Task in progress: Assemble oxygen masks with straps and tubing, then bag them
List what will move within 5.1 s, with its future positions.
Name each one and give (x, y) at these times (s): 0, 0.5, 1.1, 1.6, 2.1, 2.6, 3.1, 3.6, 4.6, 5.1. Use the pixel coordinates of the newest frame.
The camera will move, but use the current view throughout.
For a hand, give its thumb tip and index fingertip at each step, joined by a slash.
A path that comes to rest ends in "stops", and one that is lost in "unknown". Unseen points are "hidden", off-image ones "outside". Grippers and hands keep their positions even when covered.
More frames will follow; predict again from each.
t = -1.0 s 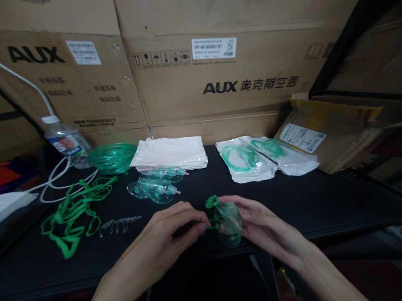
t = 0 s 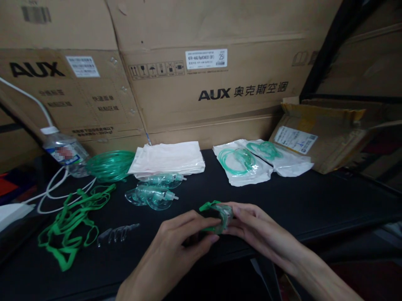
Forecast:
green oxygen mask with elastic strap: (220, 218) (211, 214) (208, 224) (209, 225) (211, 224) (213, 237) (246, 196) (240, 199) (239, 198) (253, 192)
coil of green oxygen tubing: hidden hidden hidden hidden hidden hidden hidden (112, 161) (87, 146) (92, 112)
left hand: (212, 235)/(224, 226) (208, 226)/(213, 231) (208, 234)/(216, 214) (200, 231)/(208, 222) (199, 226)/(206, 217) (205, 222)/(208, 217) (159, 196)/(165, 189) (119, 165)/(117, 161) (79, 128)/(79, 127) (48, 94)/(72, 97)
right hand: (230, 207)/(215, 209) (226, 229)/(211, 223) (221, 227)/(212, 225) (228, 221)/(218, 221) (233, 220)/(224, 215) (225, 247)/(208, 220) (242, 192)/(239, 193) (239, 188)/(231, 191) (238, 188)/(230, 193) (257, 180)/(242, 183)

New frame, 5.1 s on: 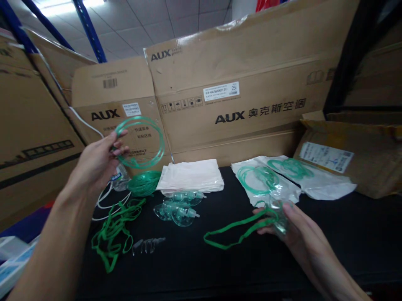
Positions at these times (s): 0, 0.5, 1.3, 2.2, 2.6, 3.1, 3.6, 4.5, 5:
green oxygen mask with elastic strap: (276, 214) (329, 214) (266, 236) (263, 250) (264, 246) (263, 249) (263, 256) (263, 257) (260, 261)
coil of green oxygen tubing: (139, 142) (247, 215) (241, 238) (243, 236) (244, 239) (244, 241) (243, 246) (241, 252) (240, 251)
left hand: (117, 134)/(130, 134) (241, 227)/(250, 222) (217, 221)/(225, 219) (217, 242)/(227, 241) (229, 239)/(237, 238) (229, 242)/(238, 238) (235, 250)/(241, 248) (238, 252)/(245, 252) (230, 251)/(242, 251)
right hand: (279, 201)/(263, 204) (333, 192)/(316, 204) (255, 224)/(253, 232) (250, 254)/(248, 250) (254, 248)/(250, 249) (248, 259)/(249, 254) (249, 267)/(250, 268) (248, 258)/(253, 271) (246, 271)/(244, 267)

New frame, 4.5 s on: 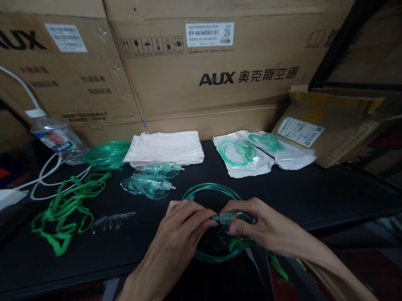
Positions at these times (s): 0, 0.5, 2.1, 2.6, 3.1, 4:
green oxygen mask with elastic strap: (236, 223) (231, 226) hidden hidden (262, 257) (252, 237)
coil of green oxygen tubing: (215, 221) (214, 219) (222, 241) (220, 246) (222, 250) (234, 228)
left hand: (211, 221)/(219, 220) (204, 220)/(215, 219) (185, 219)/(190, 205) (192, 229)/(202, 216) (192, 231)/(206, 211) (213, 210)/(219, 194)
right hand: (221, 227)/(224, 235) (218, 237)/(216, 232) unknown

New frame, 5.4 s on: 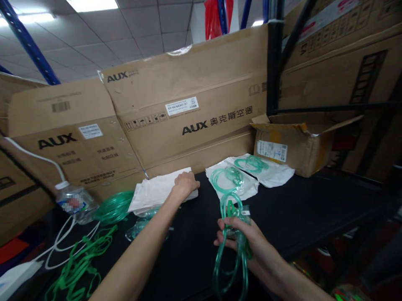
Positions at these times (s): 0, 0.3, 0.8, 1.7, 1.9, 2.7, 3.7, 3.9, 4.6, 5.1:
green oxygen mask with elastic strap: (237, 221) (236, 219) (227, 215) (219, 219) (223, 219) hidden (224, 197) (221, 190) (218, 184) (225, 200)
coil of green oxygen tubing: (231, 247) (231, 247) (227, 245) (231, 260) (234, 259) hidden (225, 215) (221, 203) (219, 193) (223, 199)
white and clear packaging pouch: (165, 187) (163, 188) (171, 183) (196, 178) (195, 181) (211, 180) (212, 179) (214, 175) (216, 176) (219, 194)
left hand: (197, 182)/(193, 177) (193, 184)/(190, 179) (186, 181)/(184, 178) (204, 205)/(209, 197) (209, 212)/(214, 208) (217, 208)/(218, 210) (220, 204)/(222, 203) (219, 211)/(222, 213) (220, 207)/(222, 208) (213, 199)/(214, 199)
right hand: (222, 217)/(223, 222) (221, 219)/(223, 224) (211, 222)/(213, 224) (200, 229)/(199, 212) (200, 226)/(201, 214) unknown

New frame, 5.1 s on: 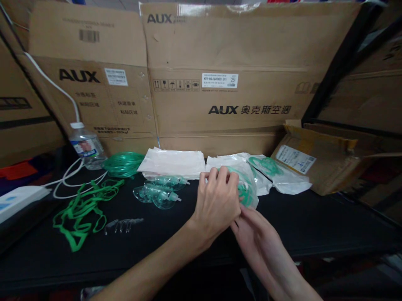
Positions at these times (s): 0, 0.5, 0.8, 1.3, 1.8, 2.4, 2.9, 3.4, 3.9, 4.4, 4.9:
green oxygen mask with elastic strap: (242, 189) (240, 181) (239, 178) (228, 169) (265, 160) (264, 162) hidden hidden hidden hidden hidden
coil of green oxygen tubing: (241, 187) (240, 181) (240, 178) (228, 170) (265, 160) (264, 161) hidden hidden hidden hidden hidden
white and clear packaging pouch: (236, 182) (250, 196) (251, 196) (234, 181) (275, 165) (274, 165) (259, 165) stops
white pouch with green mask kit: (229, 163) (229, 163) (229, 163) (229, 163) (229, 163) (243, 175) (247, 179) (248, 178) (251, 180) stops
white pouch with green mask kit: (281, 174) (281, 174) (281, 174) (281, 174) (281, 174) (295, 182) (271, 161) (282, 169) stops
left hand: (234, 184)/(234, 184) (251, 218)/(254, 214) (225, 187)/(224, 183) (225, 176)/(227, 170) (259, 164)/(255, 162) (234, 177)/(228, 171) (236, 174)/(231, 170) (248, 180)/(242, 173) (213, 224)/(220, 227) (170, 201)/(165, 174) (170, 199)/(167, 174)

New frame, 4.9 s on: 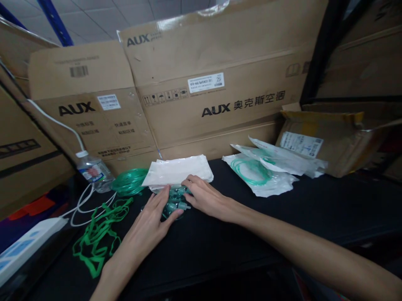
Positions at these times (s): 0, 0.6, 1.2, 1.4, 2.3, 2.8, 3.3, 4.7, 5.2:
clear green oxygen mask without strap: (180, 192) (186, 185) (214, 224) (215, 227) (214, 232) (217, 223) (210, 232) (210, 239) (213, 238)
small metal nose clip: hidden hidden hidden (150, 238) (188, 228) (187, 225) (186, 221) (198, 239) (195, 239)
left hand: (178, 209)/(172, 185) (179, 210)/(174, 185) (146, 219)/(148, 206) (146, 251)/(148, 229) (191, 225)/(195, 229) (188, 238)/(192, 240) (185, 227)/(183, 216) (201, 245)/(202, 229) (197, 244)/(202, 226)
right hand: (185, 194)/(180, 191) (191, 189)/(188, 183) (218, 219)/(217, 223) (217, 220)/(215, 222) (217, 230)/(210, 226) (217, 230)/(209, 215) (213, 246)/(211, 225) (208, 255)/(205, 235) (211, 251)/(206, 234)

